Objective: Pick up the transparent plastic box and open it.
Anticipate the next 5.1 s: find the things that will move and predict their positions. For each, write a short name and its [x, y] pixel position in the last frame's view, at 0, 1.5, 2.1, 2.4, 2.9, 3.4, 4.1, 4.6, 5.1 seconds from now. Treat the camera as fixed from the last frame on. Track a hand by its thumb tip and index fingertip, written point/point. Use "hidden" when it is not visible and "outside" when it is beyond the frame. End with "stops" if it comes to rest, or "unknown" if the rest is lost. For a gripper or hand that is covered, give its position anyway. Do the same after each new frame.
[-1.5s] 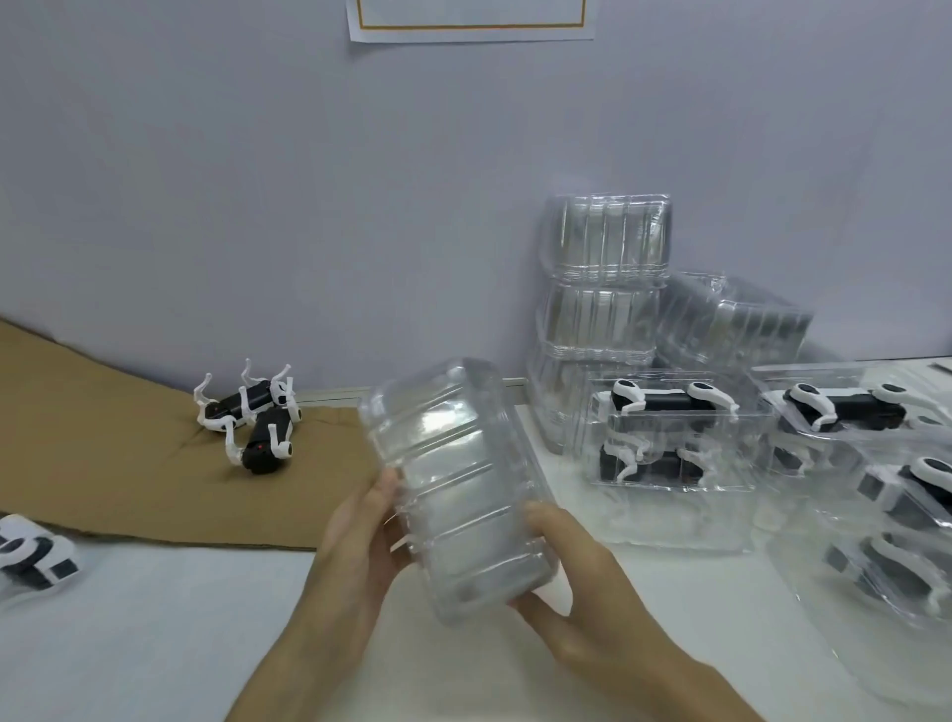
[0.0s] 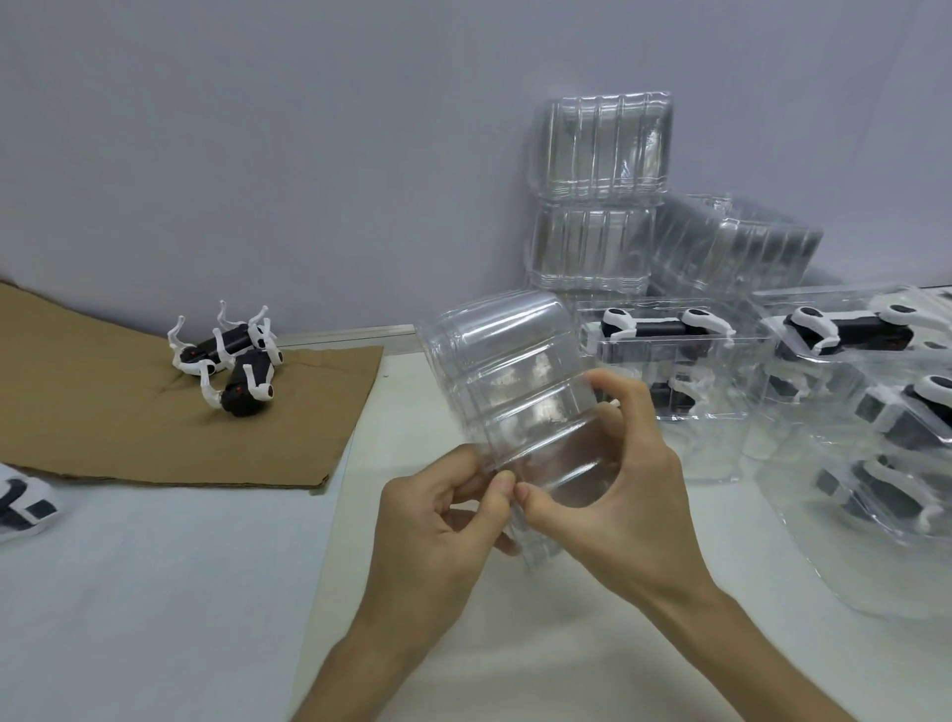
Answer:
stack of nested clear plastic boxes: [518, 417] [508, 416] [512, 415] [517, 417] [351, 416] [413, 381] [458, 336] stops
clear plastic box: hidden hidden hidden hidden [595, 390] [607, 373] [544, 414] [474, 427] [385, 453]
clear plastic box: hidden hidden hidden hidden [599, 368] [611, 354] [547, 397] [496, 405] [475, 222]
left hand: [504, 475]/[527, 462] [509, 501]/[514, 483] [520, 483]/[534, 463] [513, 488]/[535, 473] [294, 416]/[307, 406] [338, 364]/[339, 355] [499, 395]/[518, 405] [485, 457]/[451, 474] [316, 455]/[320, 459]
right hand: [508, 486]/[570, 380] [502, 507]/[543, 379] [510, 505]/[564, 354] [522, 505]/[572, 357] [608, 427]/[677, 307] [617, 410]/[676, 302] [550, 450]/[597, 338] [531, 457]/[528, 435] [484, 325]/[513, 231]

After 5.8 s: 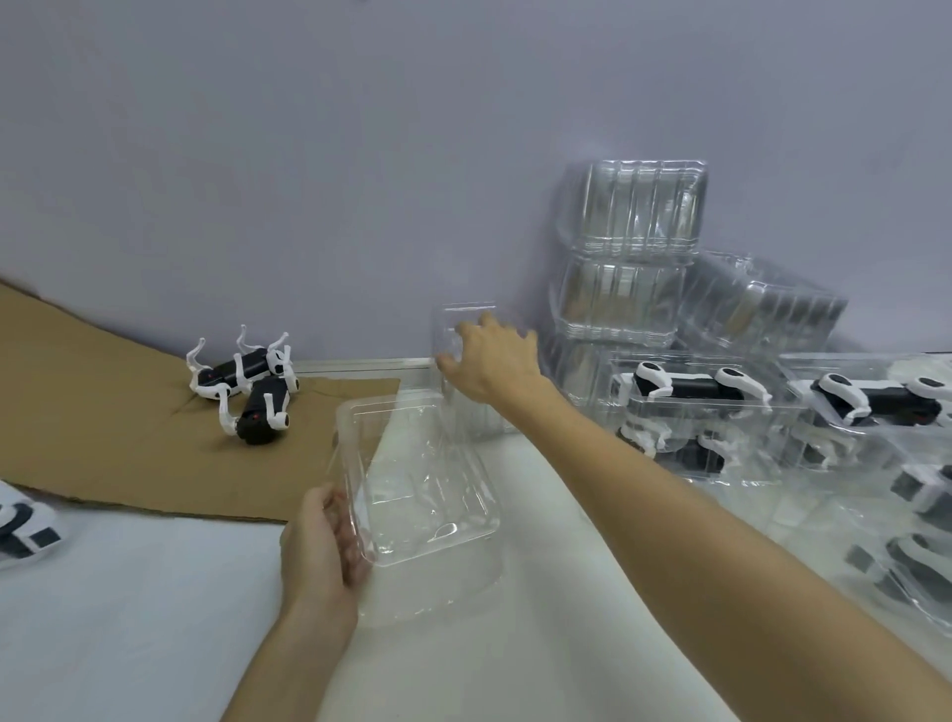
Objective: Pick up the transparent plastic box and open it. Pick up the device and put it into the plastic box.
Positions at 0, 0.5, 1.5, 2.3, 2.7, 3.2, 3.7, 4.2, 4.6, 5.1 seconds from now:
clear plastic box: [418, 491] [423, 490] [531, 515] [548, 515] [538, 593] [508, 569] [509, 588] stops
black and white robot dog toy: [262, 411] [262, 411] [262, 411] [262, 411] [262, 411] [262, 411] [262, 411] [301, 392] [301, 397] [306, 415]
left hand: [337, 489]/[349, 490] [354, 489]/[371, 488] [423, 501]/[440, 443] [454, 490]/[458, 449] [376, 447]/[453, 455] [396, 493]/[405, 451] [297, 480]/[295, 438] [291, 424]/[290, 401] [300, 424]/[301, 410] [310, 409]/[329, 390]
right hand: [444, 354]/[465, 343] [449, 362]/[462, 363] [625, 514]/[619, 462] [584, 547]/[580, 473] [597, 598]/[546, 515] [588, 541]/[592, 461] [589, 528]/[563, 514] [584, 514]/[561, 504] [586, 517]/[561, 501] [585, 527]/[573, 502]

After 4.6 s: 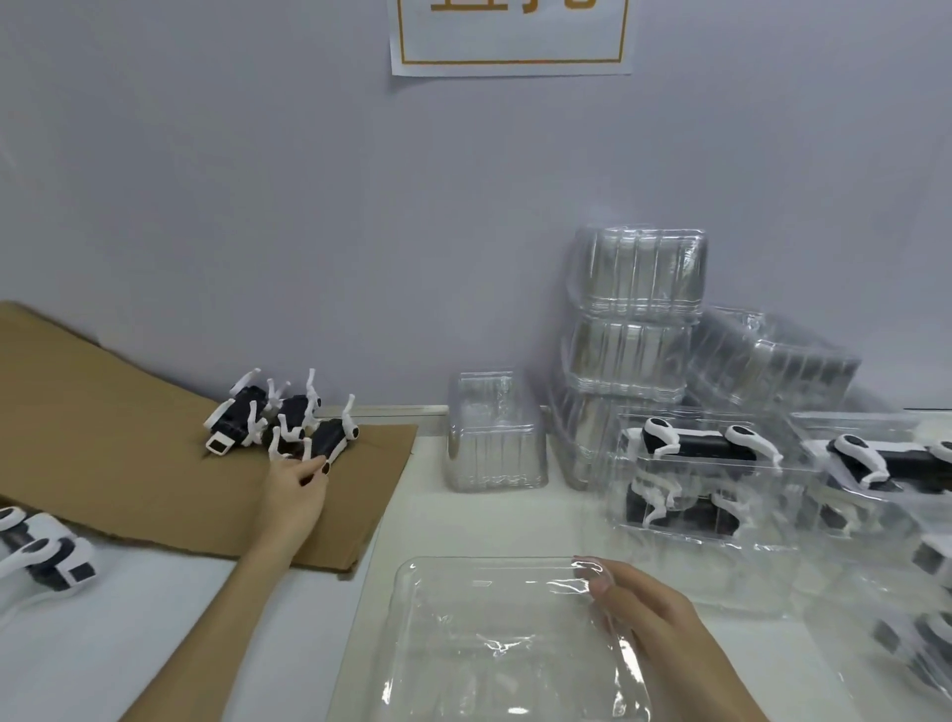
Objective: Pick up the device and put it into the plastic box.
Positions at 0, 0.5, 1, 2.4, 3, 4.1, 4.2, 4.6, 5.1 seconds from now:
clear plastic box: [513, 648] [512, 654] [510, 643] [503, 665] [481, 615] [486, 613] [487, 611] [487, 611] [492, 588]
black and white robot dog toy: [323, 442] [325, 464] [329, 492] [480, 496] [477, 531] [484, 568] [485, 567] [481, 566] [489, 564]
left hand: [320, 469]/[322, 455] [329, 457]/[348, 439] [314, 505]/[322, 493] [414, 574]/[436, 562] [398, 537]/[409, 518] [399, 535]/[402, 530] [413, 534]/[398, 526] [405, 555]/[412, 561] [422, 539]/[420, 498]
right hand: [588, 576]/[566, 559] [590, 587]/[578, 560] [601, 586]/[589, 568] [499, 504]/[466, 474] [489, 538]/[467, 496] [510, 531]/[495, 508] [551, 520]/[533, 499] [544, 549]/[558, 506] [542, 571]/[546, 524]

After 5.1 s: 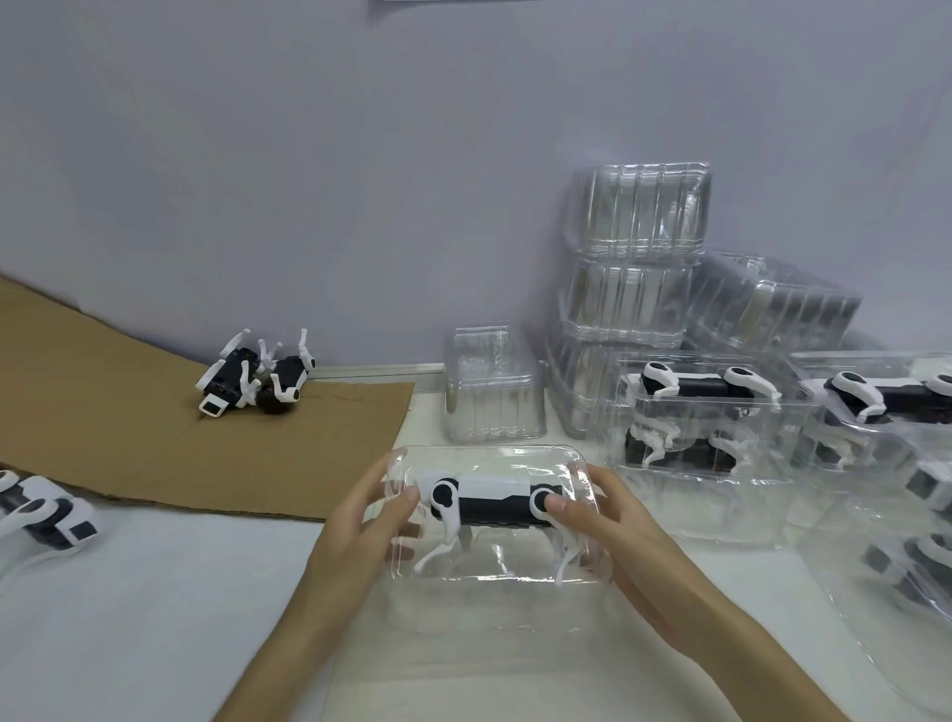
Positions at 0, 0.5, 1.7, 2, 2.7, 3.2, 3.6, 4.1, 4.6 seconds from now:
clear plastic box: [495, 529] [488, 530] [479, 530] [492, 539] [490, 549] [486, 559] [487, 560] [486, 568] [564, 578]
black and white robot dog toy: [492, 503] [488, 505] [481, 506] [486, 518] [488, 535] [489, 529] [494, 532] [502, 540] [523, 559]
left hand: [424, 483]/[421, 446] [426, 498]/[413, 446] [415, 492]/[397, 441] [445, 510]/[423, 467] [448, 524]/[422, 476] [440, 507]/[454, 492] [452, 521]/[462, 551] [419, 530]/[420, 481] [450, 529]/[454, 501]
right hand: [546, 508]/[548, 467] [548, 512]/[562, 444] [543, 534]/[563, 443] [546, 511]/[554, 456] [538, 535]/[554, 484] [540, 517]/[517, 478] [536, 523]/[508, 513] [482, 598]/[491, 505] [452, 634]/[466, 512]

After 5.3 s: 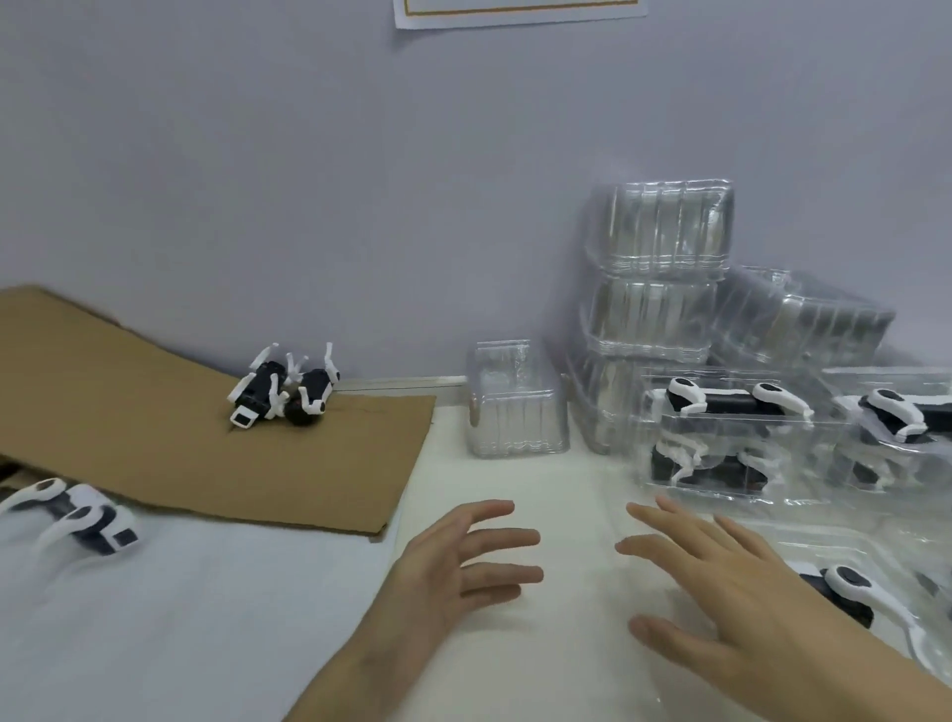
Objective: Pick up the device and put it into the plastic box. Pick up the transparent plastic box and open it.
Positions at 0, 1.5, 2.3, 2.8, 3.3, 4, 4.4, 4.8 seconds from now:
stack of nested clear plastic boxes: [516, 397] [516, 397] [495, 426] [480, 455] [518, 479] [505, 483] [444, 459] [485, 488]
clear plastic box: hidden hidden hidden hidden hidden [535, 455] [644, 409] [674, 395]
left hand: [478, 515]/[512, 509] [463, 467]/[431, 434] [404, 475]/[411, 470] [445, 456]/[460, 450] [501, 508]/[511, 478] [491, 487]/[498, 471] [363, 466]/[398, 449] [421, 474]/[449, 474]
right hand: [618, 614]/[596, 533] [474, 582]/[456, 568] [456, 456]/[477, 449] [515, 520]/[518, 466] [487, 535]/[550, 428] [541, 507]/[600, 408] [664, 432]/[705, 381] [690, 429]/[731, 377]

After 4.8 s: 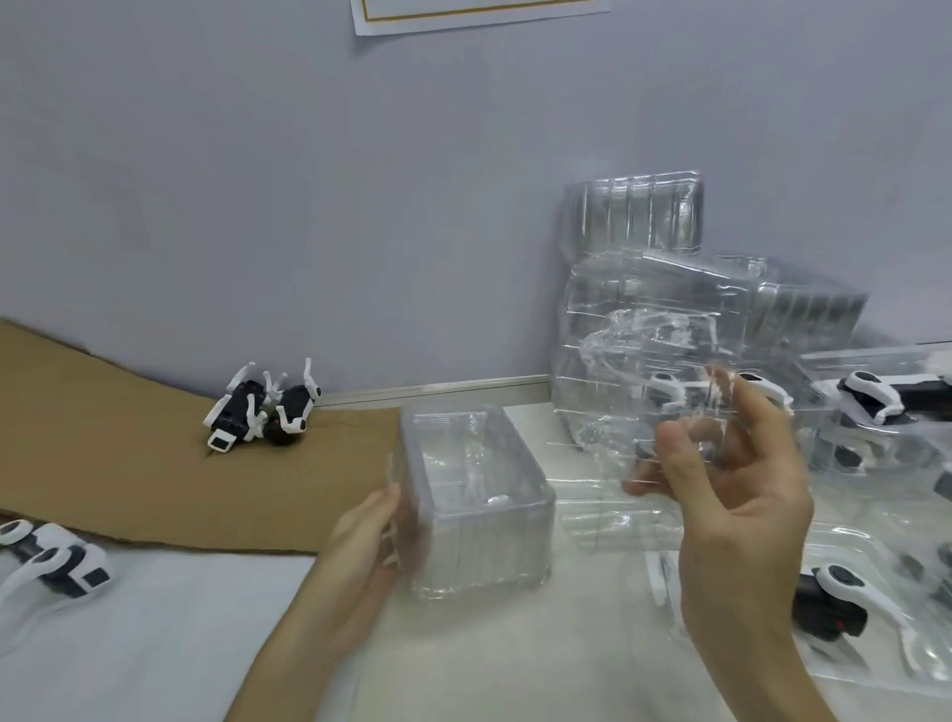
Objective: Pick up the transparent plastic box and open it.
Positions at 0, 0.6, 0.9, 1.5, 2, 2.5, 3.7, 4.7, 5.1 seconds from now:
stack of nested clear plastic boxes: [473, 499] [505, 446] [513, 401] stops
clear plastic box: [654, 395] [635, 403] [588, 410] [562, 397] [441, 447] [486, 496] [406, 509] [468, 536] [476, 550]
left hand: [407, 488]/[436, 486] [516, 494]/[469, 416] [516, 429]/[474, 367] [490, 577]/[495, 501] [355, 503]/[377, 480] [373, 518]/[382, 493] [348, 481]/[338, 453] [412, 540]/[385, 476] [410, 547]/[385, 497]
right hand: [672, 429]/[712, 373] [640, 466]/[686, 374] [589, 467]/[647, 383] [573, 461]/[612, 389] [582, 467]/[594, 423] [579, 479]/[591, 413] [468, 578]/[480, 489] [517, 522]/[502, 489] [435, 562]/[442, 572]

